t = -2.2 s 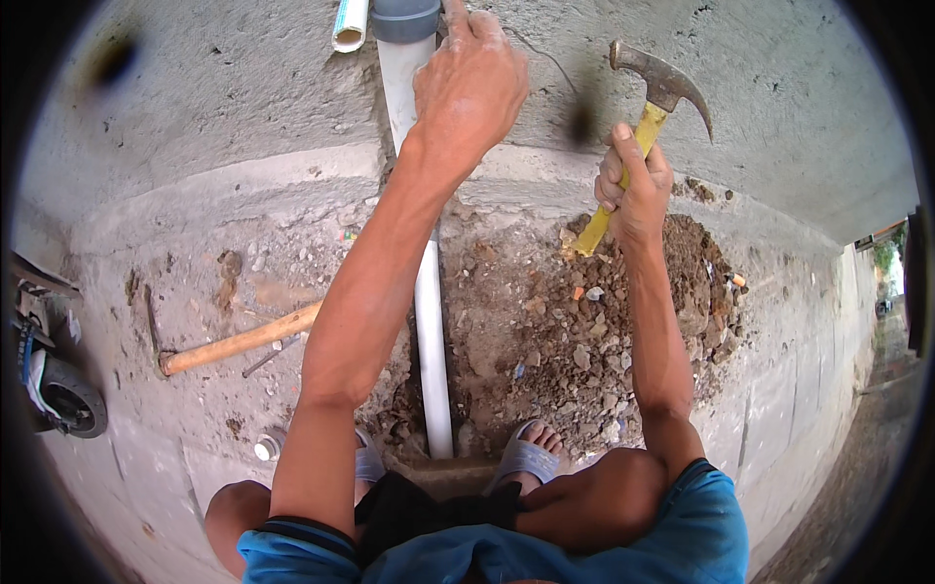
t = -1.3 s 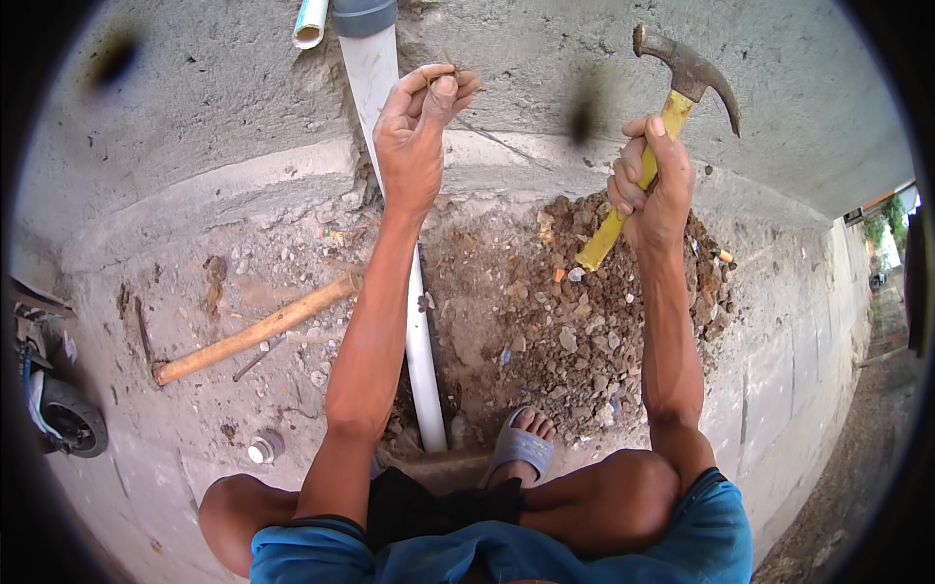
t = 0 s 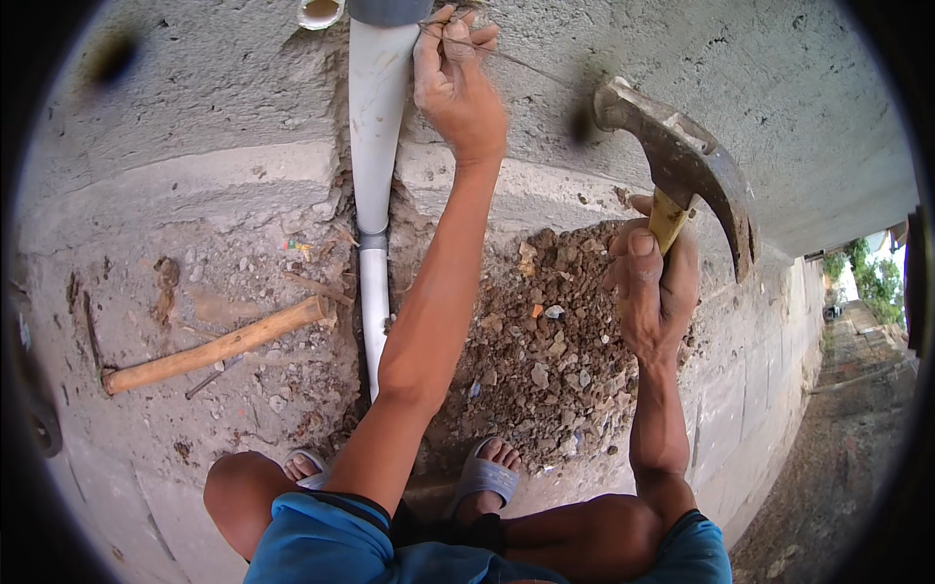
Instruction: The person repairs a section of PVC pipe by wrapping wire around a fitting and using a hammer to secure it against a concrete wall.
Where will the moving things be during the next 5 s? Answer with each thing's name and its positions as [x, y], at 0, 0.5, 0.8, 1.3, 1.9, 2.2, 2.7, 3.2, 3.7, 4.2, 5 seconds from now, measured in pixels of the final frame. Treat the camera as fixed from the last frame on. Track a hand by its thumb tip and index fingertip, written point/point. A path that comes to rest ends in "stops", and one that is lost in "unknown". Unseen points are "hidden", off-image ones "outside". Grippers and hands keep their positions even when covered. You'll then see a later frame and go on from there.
claw hammer with yellow handle: [671, 207] [668, 145] [590, 68] [601, 79] [580, 64] [566, 75] [579, 92] [560, 82] [536, 87] [657, 109] [610, 56]
thin wire tied to a nail: [494, 53] [494, 21] [491, 25] [497, 22] [495, 17] [493, 25] [492, 29] [491, 29] [504, 30] [520, 32] [477, 103]
left hand: [458, 24]/[454, 11] [466, 24]/[463, 10] [463, 21]/[468, 8] [471, 20]/[460, 8] [473, 20]/[470, 11] [471, 25]/[469, 13] [474, 31]/[470, 15] [469, 29]/[468, 17] [475, 32]/[471, 18] [461, 19]/[475, 19] [449, 53]/[442, 39]
right hand: [641, 230]/[640, 200] [629, 175]/[648, 123] [564, 110]/[592, 74] [583, 129]/[601, 89] [555, 109]/[577, 68] [554, 114]/[575, 74] [551, 116]/[579, 73] [541, 113]/[560, 81] [532, 117]/[546, 95] [622, 150]/[614, 126] [574, 92]/[593, 94]

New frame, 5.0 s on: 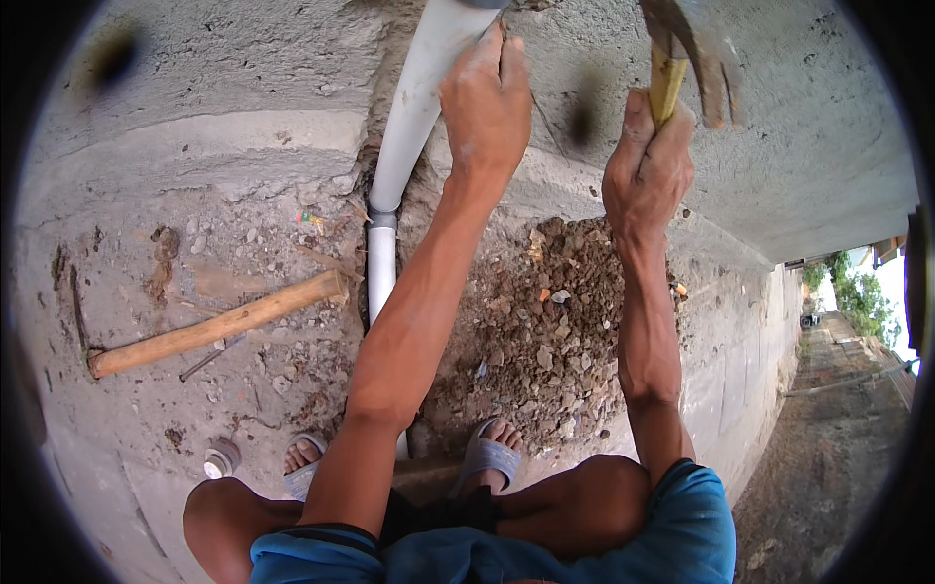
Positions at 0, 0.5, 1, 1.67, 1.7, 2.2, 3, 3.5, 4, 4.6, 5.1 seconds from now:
claw hammer with yellow handle: [668, 76] [750, 129] [690, 170] [660, 85] [695, 108] [797, 224] [700, 96] [764, 142] [764, 223] [613, 233] [645, 350]
thin wire tied to a nail: [532, 93] [533, 127] [539, 141] [534, 138] [537, 136] [531, 139] [527, 148] [525, 151] hidden hidden hidden
left hand: [515, 44]/[504, 29] [527, 48]/[509, 31] [532, 56]/[515, 34] [526, 54]/[496, 33] [525, 54]/[495, 33] [521, 57]/[506, 34] [520, 57]/[498, 29] [514, 63]/[495, 43] [526, 64]/[502, 47] [390, 66]/[404, 63] [445, 88]/[449, 101]
right hand: [636, 101]/[646, 104] [688, 126]/[685, 133] [609, 127]/[623, 130] [629, 106]/[636, 115] [654, 111]/[657, 119] [748, 161]/[708, 172] [650, 103]/[661, 105] [697, 114]/[682, 133] [705, 147]/[688, 154] [600, 224]/[594, 246] [640, 354]/[635, 369]

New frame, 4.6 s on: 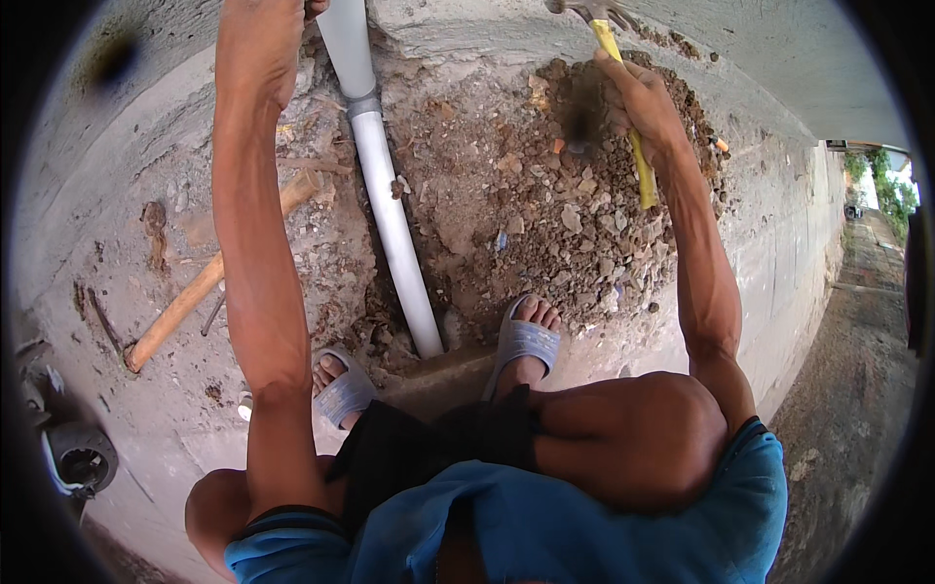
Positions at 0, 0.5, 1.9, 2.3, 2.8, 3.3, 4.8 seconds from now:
claw hammer with yellow handle: [612, 55] [686, 211] [665, 240] stops
right hand: [600, 54]/[600, 83] [681, 215]/[678, 234] outside outside outside outside outside

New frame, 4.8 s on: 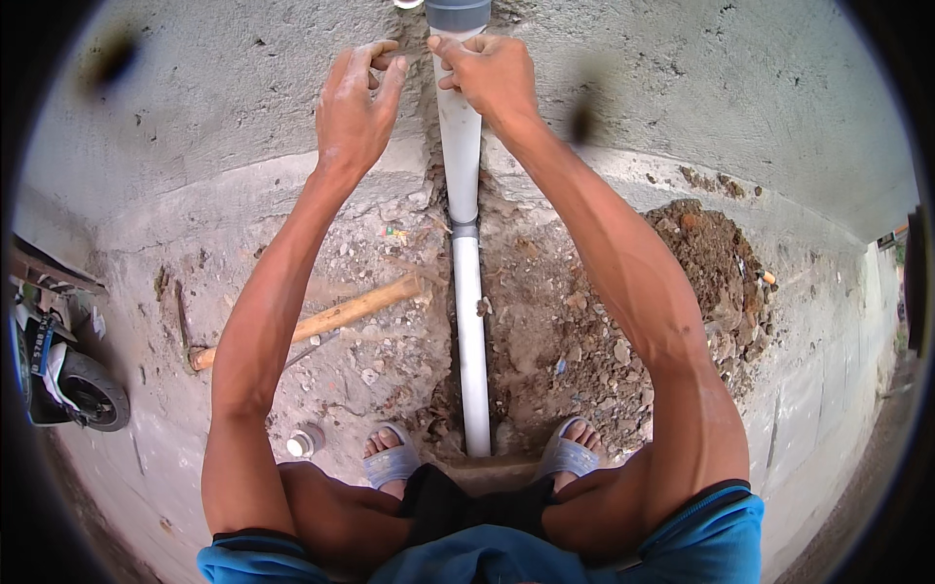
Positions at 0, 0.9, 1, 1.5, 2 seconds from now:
thin wire tied to a nail: [434, 41] [452, 38] [455, 37] [445, 38] [451, 32]
left hand: [407, 62]/[387, 40] [428, 31]/[423, 23] [427, 28]/[423, 17] [426, 28]/[418, 19] [417, 28]/[410, 16]
right hand: [432, 43]/[445, 67] [442, 47]/[462, 68] [446, 47]/[464, 66] [444, 50]/[463, 71] [450, 37]/[493, 40]

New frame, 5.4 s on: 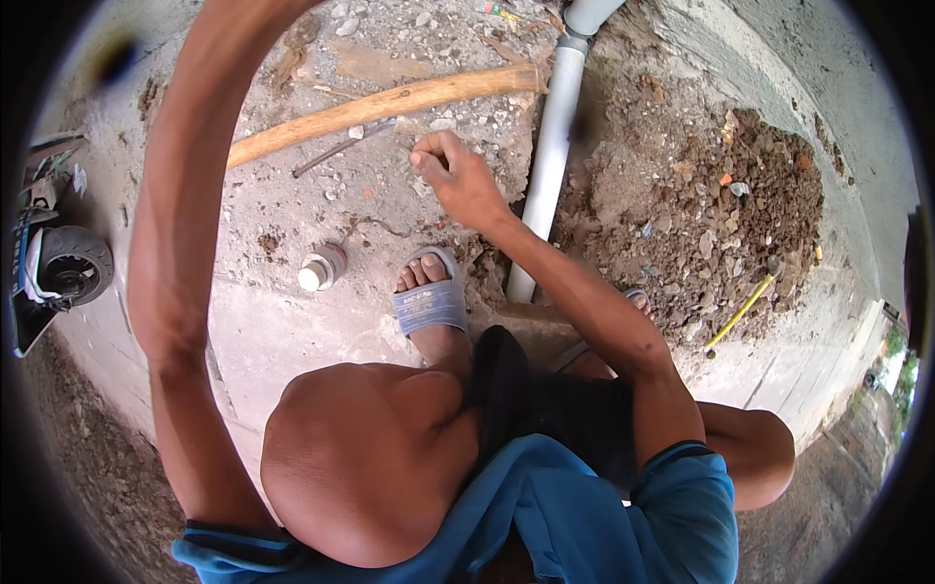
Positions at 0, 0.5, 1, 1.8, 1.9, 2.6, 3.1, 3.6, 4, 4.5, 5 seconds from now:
claw hammer with yellow handle: [748, 302] [748, 302] [749, 305] [589, 269] [491, 282] [407, 306] [365, 319] [350, 338] [354, 336] [479, 275] [647, 205]
small steel nail: hidden [468, 198] [382, 250] [350, 323] [350, 324] [345, 325] [344, 326] [343, 324] [343, 322] [342, 321] [234, 186]
right hand: [417, 165]/[422, 155] [501, 208]/[514, 199] [762, 289]/[769, 294] [600, 287]/[609, 277] [503, 291]/[507, 275] [430, 311]/[410, 293] [405, 314]/[369, 308] [390, 329]/[345, 331] [391, 325]/[349, 326] [506, 285]/[499, 262] [659, 231]/[667, 237]

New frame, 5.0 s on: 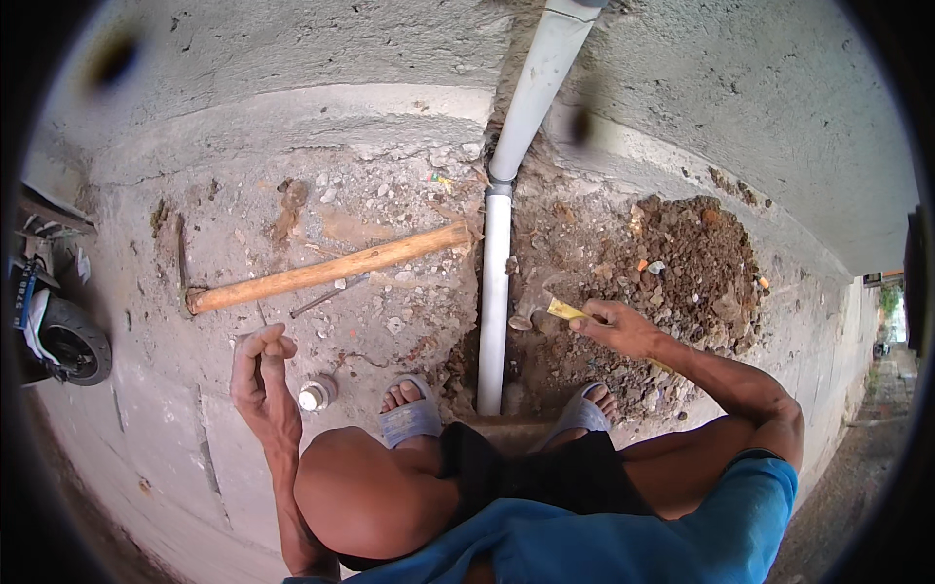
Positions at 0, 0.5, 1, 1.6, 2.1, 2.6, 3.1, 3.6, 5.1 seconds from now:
claw hammer with yellow handle: [567, 311] [673, 374] [676, 382] [676, 382] [676, 382] [676, 382] [676, 382] hidden hidden
thin wire tied to a nail: [564, 15] [564, 15] [564, 15] [530, 6] [546, 9] [516, 11] outside [513, 18] [534, 32]
small steel nail: [263, 315] hidden hidden [520, 11] [534, 10] [510, 14] outside hidden [528, 35]
left hand: [275, 346]/[281, 333] [638, 226]/[624, 216] [580, 52]/[562, 44] [523, 21]/[518, 7] [519, 21]/[514, 7] [498, 16]/[499, 8] [489, 2]/outside [507, 13]/[508, 15] [521, 28]/[527, 41]
right hand: [580, 328]/[595, 331] [669, 378]/[683, 377] [699, 184]/[692, 180] [540, 7]/[530, 9] [565, 9]/outside [532, 12]/[535, 12] [535, 2]/[530, 0] [522, 4]/[528, 0] [545, 40]/[546, 15]

